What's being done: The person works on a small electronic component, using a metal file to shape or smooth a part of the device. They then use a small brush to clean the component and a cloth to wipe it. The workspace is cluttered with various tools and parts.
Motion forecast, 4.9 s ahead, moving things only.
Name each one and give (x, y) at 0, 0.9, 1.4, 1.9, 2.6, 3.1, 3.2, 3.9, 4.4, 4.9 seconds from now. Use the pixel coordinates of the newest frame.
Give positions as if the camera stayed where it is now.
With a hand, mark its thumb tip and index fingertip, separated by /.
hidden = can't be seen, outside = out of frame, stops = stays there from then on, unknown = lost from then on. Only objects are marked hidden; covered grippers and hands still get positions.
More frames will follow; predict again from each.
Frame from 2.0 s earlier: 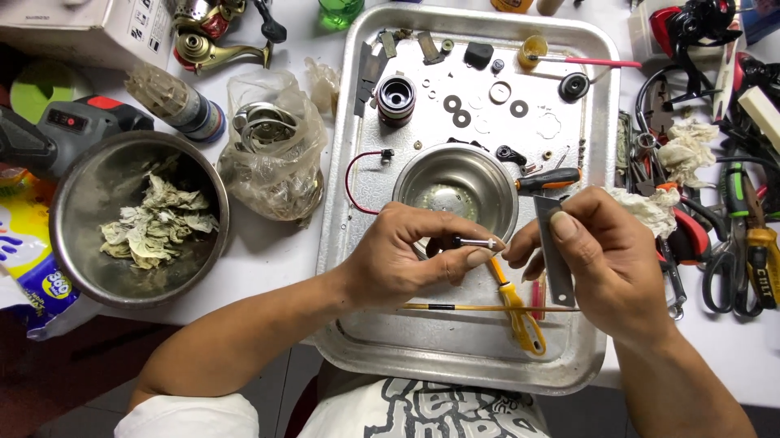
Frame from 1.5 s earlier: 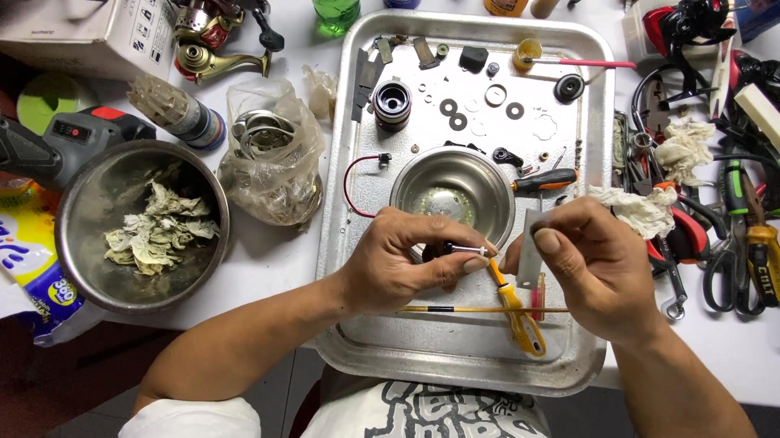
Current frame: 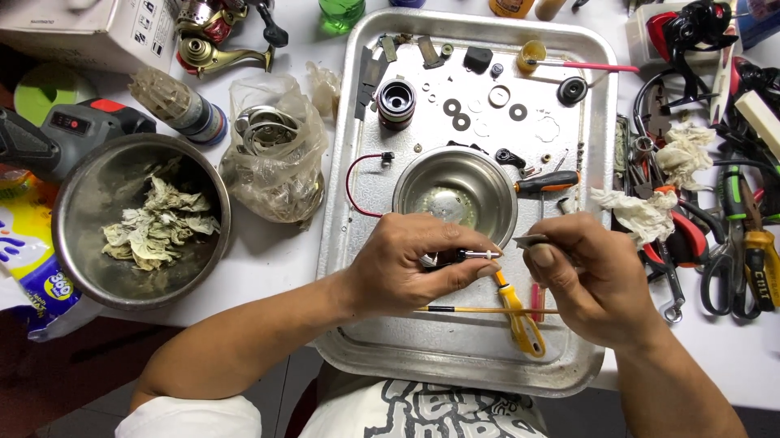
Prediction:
black reel handle with metal shaft: (461, 254) (462, 255) (463, 259) (467, 267) (476, 250) (475, 255) (475, 255) (472, 257) (471, 257) (483, 243)
flat grey metal blade: (531, 241) (531, 254) (511, 259) (513, 263) (516, 266) (521, 277) (521, 277) (518, 277) (515, 277) (526, 265)
left hand: (490, 272)/(496, 253) (488, 267)/(498, 248) (491, 269)/(501, 253) (487, 281)/(499, 263) (488, 265)/(511, 238) (488, 271)/(498, 242) (488, 271)/(498, 242) (489, 272)/(495, 247) (487, 270)/(494, 248) (486, 257)/(499, 239)
right hand: (542, 255)/(531, 244) (535, 261)/(528, 249) (522, 266)/(515, 273) (524, 266)/(516, 276) (523, 260)/(523, 268) (522, 256)/(527, 267) (522, 255)/(527, 266) (519, 254)/(519, 265) (516, 255)/(516, 266) (534, 257)/(530, 257)

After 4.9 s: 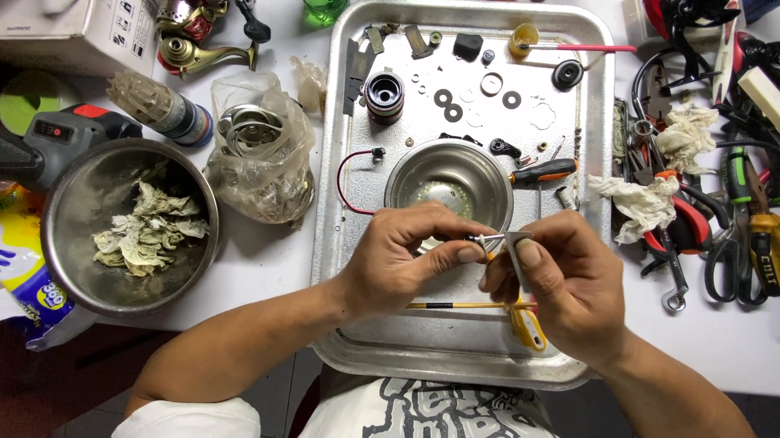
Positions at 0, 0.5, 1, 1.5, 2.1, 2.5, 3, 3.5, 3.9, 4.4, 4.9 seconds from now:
black reel handle with metal shaft: (473, 240) (460, 243) (449, 225) (429, 213) (448, 250) (467, 267) (472, 278) stops
flat grey metal blade: (518, 260) (515, 259) (512, 258) (533, 244) (587, 255) (574, 269) (567, 268) (560, 264) stops
left hand: (476, 254)/(490, 235) (474, 266)/(471, 244) (482, 270)/(466, 241) (466, 243)/(459, 239) (468, 276)/(480, 253) (477, 284)/(492, 266) (477, 289)/(492, 272) (477, 291)/(491, 277) (480, 290)/(492, 282) (486, 284)/(494, 278) (483, 281)/(488, 280)
right hand: (526, 252)/(522, 252) (538, 255)/(540, 232) (489, 275)/(509, 234) (574, 311)/(580, 178) (562, 256)/(543, 272) (539, 272)/(531, 299) (520, 277)/(527, 308) (521, 270)/(528, 304) stops

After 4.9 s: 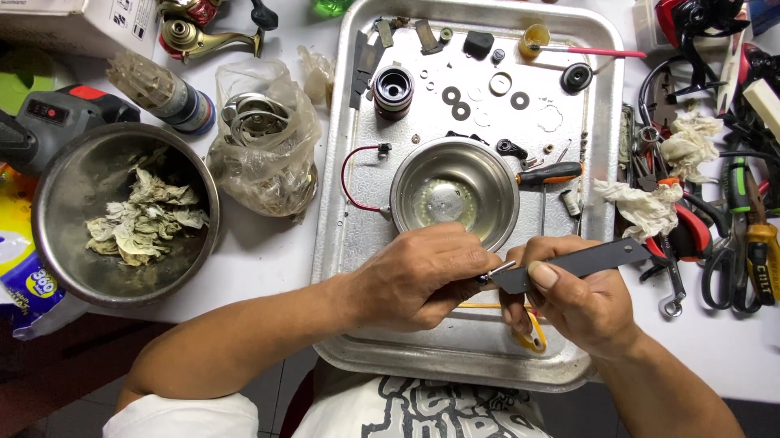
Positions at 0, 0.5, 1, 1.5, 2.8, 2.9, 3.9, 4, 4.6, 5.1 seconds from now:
black reel handle with metal shaft: (481, 280) (483, 272) (493, 268) stops
flat grey metal blade: (572, 265) (591, 267) (592, 267) (583, 264) (571, 259) stops
left hand: (492, 282)/(496, 281) (487, 292)/(499, 278) (487, 281)/(496, 265) (492, 277)/(507, 274) stops
right hand: (535, 274)/(535, 307) (558, 270)/(547, 300) (553, 269)/(542, 299) (544, 272)/(540, 306) (544, 268)/(544, 301) stops

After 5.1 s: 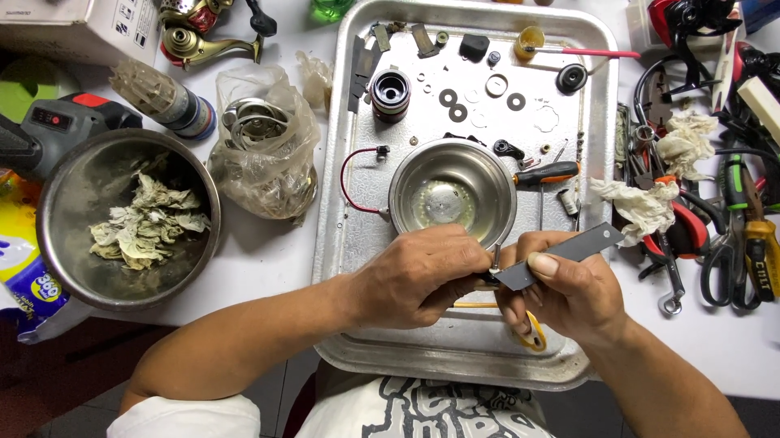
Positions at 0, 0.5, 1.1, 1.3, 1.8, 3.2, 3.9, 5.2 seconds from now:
black reel handle with metal shaft: (490, 273) (489, 265) (467, 229) (470, 233) (472, 238) (473, 233) (474, 237) (451, 214)
flat grey metal blade: (559, 255) (566, 255) (628, 217) (569, 245) (561, 254) (549, 253) stops
crumpled white tissue: (640, 207) (640, 207) (640, 207) (640, 207) (640, 207) (588, 212) (612, 263) (612, 263)
left hand: (487, 278)/(501, 277) (487, 270)/(500, 268) (469, 246)/(486, 242) (474, 248)/(491, 244) (474, 253)/(491, 249) (476, 246)/(491, 248) (485, 242)/(485, 256) (447, 222)/(471, 222)
right hand: (536, 262)/(540, 295) (544, 256)/(541, 291) (578, 235)/(568, 257) (541, 268)/(581, 275) (530, 268)/(564, 279) (619, 235)/(582, 200) (660, 306)/(693, 356) (363, 54)/(370, 38)

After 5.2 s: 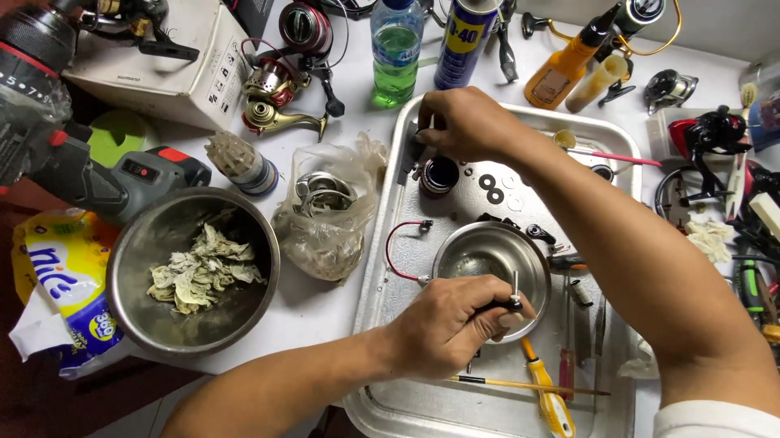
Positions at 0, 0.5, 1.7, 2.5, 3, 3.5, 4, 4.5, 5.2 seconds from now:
black reel handle with metal shaft: (508, 303) (518, 322) (515, 312) (513, 305) (508, 298) (522, 338) (533, 358) (533, 363) (532, 372)
small grey-green sandpaper piece: (434, 125) (434, 125) hidden hidden (501, 119) (592, 332) (538, 344) (532, 351) (527, 354)
tan-backed sandpaper piece: hidden (558, 160) hidden hidden (473, 133) stops
left hand: (507, 312)/(525, 312) (522, 336)/(539, 333) (516, 323)/(530, 318) (513, 317)/(529, 312) (512, 311)/(525, 311) (524, 350)/(541, 347) (530, 364)/(538, 359) (540, 371)/(526, 370) (538, 378)/(548, 371)
right hand: (420, 138)/(426, 125) (577, 166)/(561, 157) (427, 139)/(428, 136) (418, 132)/(427, 131) (502, 138)/(516, 124) (610, 356)/(609, 313) (557, 355)/(552, 341) (548, 357)/(556, 343) (545, 370)/(567, 341)

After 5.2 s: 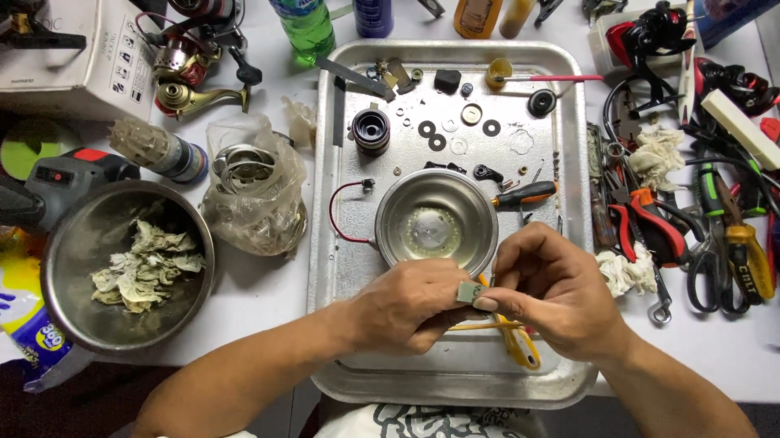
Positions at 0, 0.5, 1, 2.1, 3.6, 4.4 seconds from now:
black reel handle with metal shaft: (468, 308) (471, 312) (468, 287) (462, 295) (469, 317) (468, 322)
small grey-green sandpaper piece: (469, 292) (477, 296) (515, 263) (469, 278) (475, 303) (475, 307)
left hand: (474, 312)/(484, 304) (474, 312)/(484, 308) (472, 299)/(484, 292) (476, 308)/(469, 310) (470, 320)/(478, 326) (465, 321)/(468, 330)
right hand: (483, 304)/(503, 272) (491, 306)/(505, 276) (526, 282)/(523, 263) (481, 288)/(497, 288) (489, 316)/(494, 306) (489, 321)/(491, 305)

